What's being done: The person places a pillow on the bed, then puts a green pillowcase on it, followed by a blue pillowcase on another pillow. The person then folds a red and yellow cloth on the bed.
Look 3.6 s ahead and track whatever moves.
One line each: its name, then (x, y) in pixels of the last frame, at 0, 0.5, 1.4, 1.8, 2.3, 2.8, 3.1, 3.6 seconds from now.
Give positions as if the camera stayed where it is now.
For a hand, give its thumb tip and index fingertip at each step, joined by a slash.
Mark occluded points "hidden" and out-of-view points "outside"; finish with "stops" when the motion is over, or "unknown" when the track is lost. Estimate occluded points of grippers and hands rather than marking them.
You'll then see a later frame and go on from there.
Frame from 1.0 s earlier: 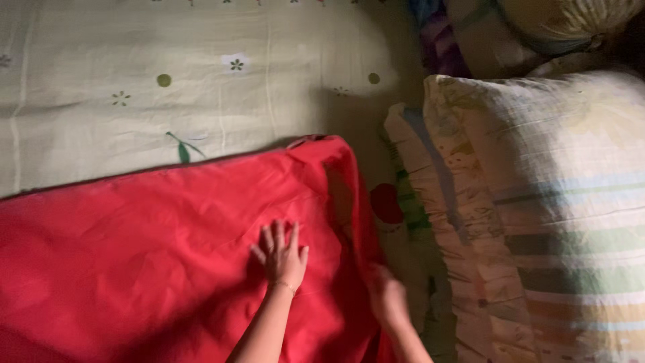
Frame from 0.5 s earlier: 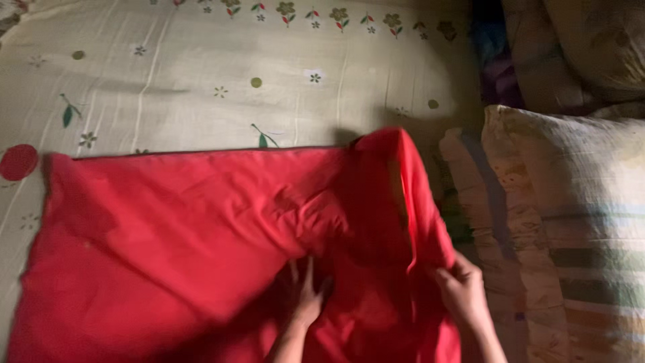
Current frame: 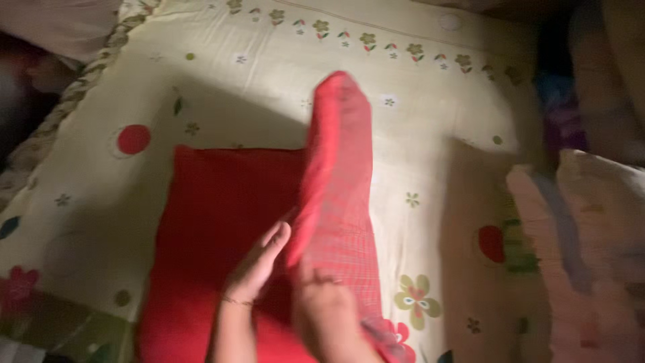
red cloth with plaid side: (287, 242) (276, 256) (324, 260) (318, 237) (318, 237) (318, 237) (318, 237) (330, 250)
left hand: (289, 230)/(300, 215) (186, 266)/(168, 263) (239, 239)/(223, 232) (284, 242)/(265, 220) (325, 220)/(316, 198) (295, 167)/(283, 152) (288, 239)/(279, 217) (236, 287)/(221, 292)
right hand: (309, 297)/(312, 261) (313, 290)/(326, 263) (390, 306)/(417, 288) (320, 257)/(326, 231) (365, 221)/(372, 203) (371, 222)/(377, 202) (374, 220)/(381, 201) (308, 327)/(319, 295)

